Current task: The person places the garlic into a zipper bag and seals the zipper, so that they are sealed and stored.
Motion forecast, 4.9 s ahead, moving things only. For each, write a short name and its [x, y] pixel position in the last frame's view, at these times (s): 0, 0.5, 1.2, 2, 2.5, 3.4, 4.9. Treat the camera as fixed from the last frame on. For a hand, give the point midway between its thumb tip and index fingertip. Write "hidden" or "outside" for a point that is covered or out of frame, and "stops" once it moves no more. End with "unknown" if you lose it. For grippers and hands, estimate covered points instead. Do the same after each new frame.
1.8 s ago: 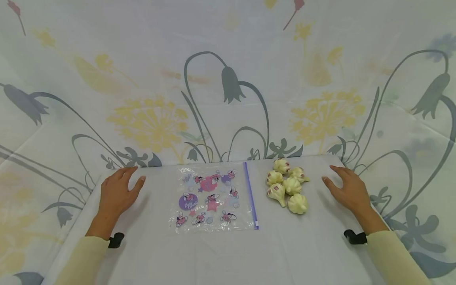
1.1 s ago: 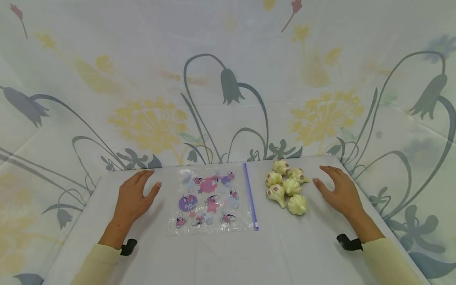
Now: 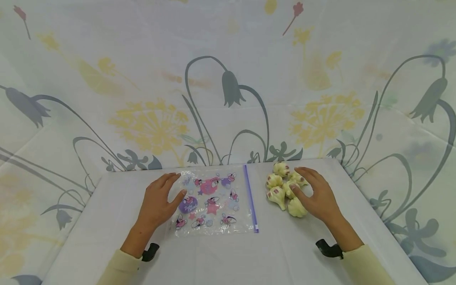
clear zipper bag with pink and purple cartoon print: [214, 199] [214, 199] [214, 199] [214, 199] [212, 200] [205, 202] [203, 202]
left hand: [185, 183] [200, 188] [224, 206] [238, 214] [235, 217] [226, 218] [240, 216]
right hand: [295, 178] [285, 181] [270, 192] [258, 203] [254, 209] [250, 199] [245, 199]

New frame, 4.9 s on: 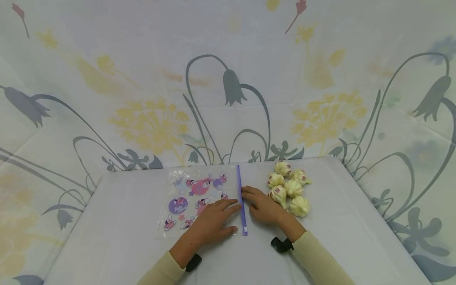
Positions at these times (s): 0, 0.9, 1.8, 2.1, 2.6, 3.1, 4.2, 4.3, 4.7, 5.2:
right hand: [247, 198] [248, 198] [248, 198] [246, 199] [247, 198] [254, 197] [291, 197] [293, 198] [296, 203] [296, 204]

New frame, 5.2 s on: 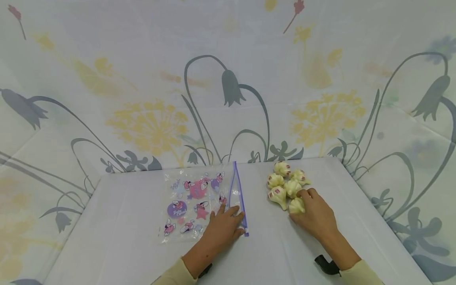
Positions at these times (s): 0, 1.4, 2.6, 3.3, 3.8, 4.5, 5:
pale garlic bulb: [296, 207] [278, 198] [248, 193] [239, 191] [236, 189] [226, 184] [224, 180]
right hand: [296, 205] [277, 197] [245, 190] [237, 189] [234, 187] [230, 183] [232, 180]

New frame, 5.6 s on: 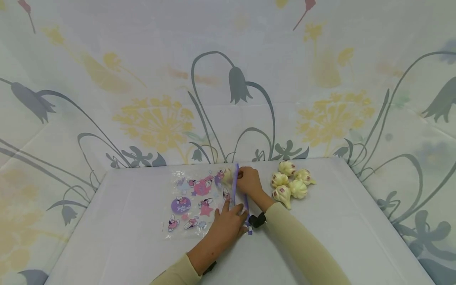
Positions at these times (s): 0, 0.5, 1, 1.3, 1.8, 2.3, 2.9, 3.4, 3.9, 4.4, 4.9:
garlic bulb with purple marks: [282, 194] [282, 194] [282, 194] [282, 194] [282, 194] [282, 194] [282, 194] [280, 194] [278, 195] [275, 197] [271, 197]
right hand: [239, 178] [234, 178] [238, 181] [239, 179] [246, 180] [259, 186] [276, 188] [278, 190] [277, 192] [276, 194] [272, 195]

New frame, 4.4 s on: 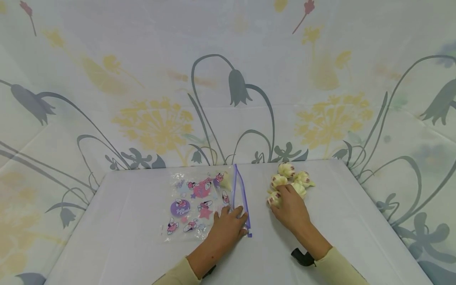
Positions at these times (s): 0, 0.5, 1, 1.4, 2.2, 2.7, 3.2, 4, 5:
garlic bulb with purple marks: [274, 199] [270, 199] [264, 197] [255, 196] [245, 193] [242, 190] [236, 186] [225, 183] [220, 182]
right hand: [276, 196] [271, 197] [266, 197] [256, 195] [247, 191] [242, 188] [240, 185] [234, 184] [234, 184]

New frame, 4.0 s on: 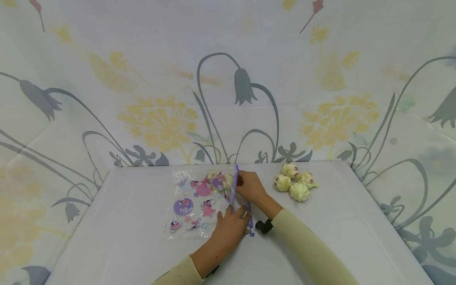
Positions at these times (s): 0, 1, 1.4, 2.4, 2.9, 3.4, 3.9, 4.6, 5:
pale garlic bulb: [299, 192] [299, 192] [299, 192] [299, 192] [299, 192] [297, 192] [298, 193] [295, 192] [290, 189]
right hand: [237, 184] [237, 183] [242, 181] [278, 181] [295, 175] [299, 183] [298, 190] [295, 190] [289, 188]

